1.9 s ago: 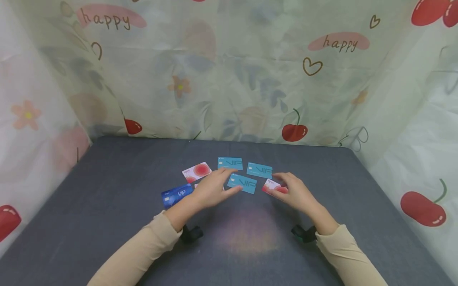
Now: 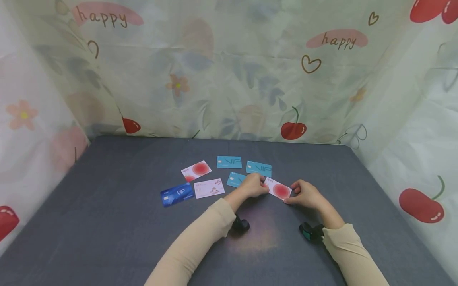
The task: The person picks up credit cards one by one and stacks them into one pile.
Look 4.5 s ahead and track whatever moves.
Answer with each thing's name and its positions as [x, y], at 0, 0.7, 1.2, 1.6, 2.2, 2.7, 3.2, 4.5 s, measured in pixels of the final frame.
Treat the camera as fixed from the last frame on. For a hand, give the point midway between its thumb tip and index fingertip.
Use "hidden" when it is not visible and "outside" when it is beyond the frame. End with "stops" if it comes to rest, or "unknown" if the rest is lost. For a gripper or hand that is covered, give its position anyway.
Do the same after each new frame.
pink card with red circles: [278, 189] [278, 188] [276, 185] [275, 184] [270, 183] [263, 183] [258, 184] [239, 188]
left hand: [264, 183] [267, 183] [265, 180] [264, 179] [257, 179] [251, 179] [245, 180] [226, 185]
right hand: [285, 193] [285, 192] [284, 188] [284, 186] [279, 184] [273, 184] [268, 184] [250, 187]

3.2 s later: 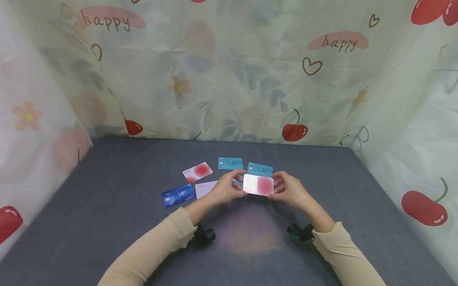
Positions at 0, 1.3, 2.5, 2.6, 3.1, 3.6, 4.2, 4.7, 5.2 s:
pink card with red circles: [258, 185] [239, 189] [228, 201] [229, 201] [228, 206] stops
left hand: [246, 181] [227, 186] [216, 198] [217, 199] [216, 203] stops
right hand: [269, 185] [251, 189] [240, 199] [240, 200] [239, 204] stops

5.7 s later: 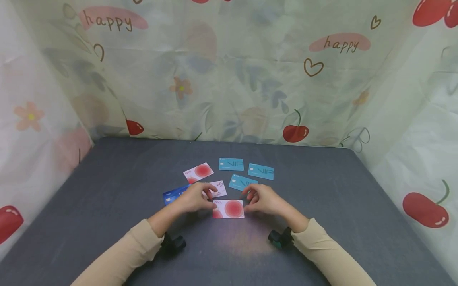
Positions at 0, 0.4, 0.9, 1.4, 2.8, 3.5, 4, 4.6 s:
left hand: [218, 197] [224, 188] [231, 180] [233, 178] stops
right hand: [243, 200] [250, 191] [255, 187] [256, 186] [255, 185] [255, 185] stops

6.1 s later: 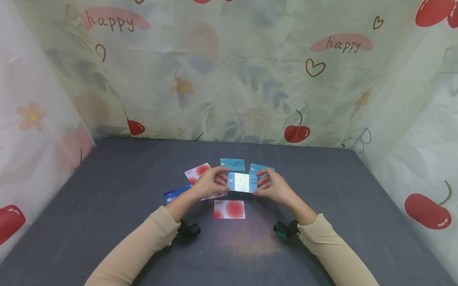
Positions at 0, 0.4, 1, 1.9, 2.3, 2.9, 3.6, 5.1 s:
teal VIP card: [243, 183] [240, 185] [237, 189] [232, 194] [230, 198] [230, 202] [229, 207] [230, 209]
left hand: [230, 179] [228, 182] [224, 186] [219, 191] [217, 195] [217, 199] [218, 203] [219, 207]
right hand: [255, 183] [253, 185] [250, 188] [245, 193] [243, 196] [243, 200] [243, 204] [243, 207]

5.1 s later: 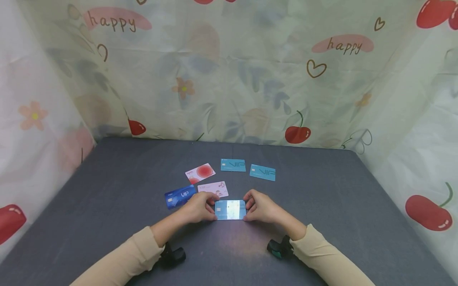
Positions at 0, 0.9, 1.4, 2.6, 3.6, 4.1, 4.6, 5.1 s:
left hand: [219, 207] [219, 207] [219, 206] [218, 198] [238, 181] [247, 174] [252, 171] [252, 172]
right hand: [243, 207] [243, 208] [243, 208] [245, 204] [260, 187] [270, 180] [274, 176] [273, 174]

